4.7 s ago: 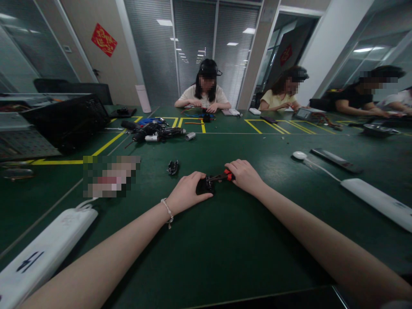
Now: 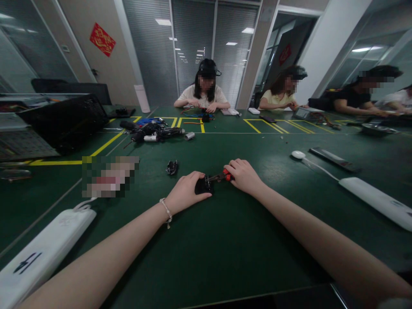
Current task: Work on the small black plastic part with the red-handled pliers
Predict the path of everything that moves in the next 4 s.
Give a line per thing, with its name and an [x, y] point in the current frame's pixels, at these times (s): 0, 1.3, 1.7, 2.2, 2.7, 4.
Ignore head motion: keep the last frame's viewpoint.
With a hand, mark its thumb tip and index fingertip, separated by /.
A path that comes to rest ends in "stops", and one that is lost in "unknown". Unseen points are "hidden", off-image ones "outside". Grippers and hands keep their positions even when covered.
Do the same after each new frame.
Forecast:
red-handled pliers: [225, 175] [226, 175] [227, 175] [246, 156] [245, 162] [227, 175]
right hand: [232, 177]/[225, 169] [233, 177]/[225, 167] [235, 177]/[226, 166] [240, 156]/[238, 151] [244, 156]/[235, 153] [233, 176]/[228, 171]

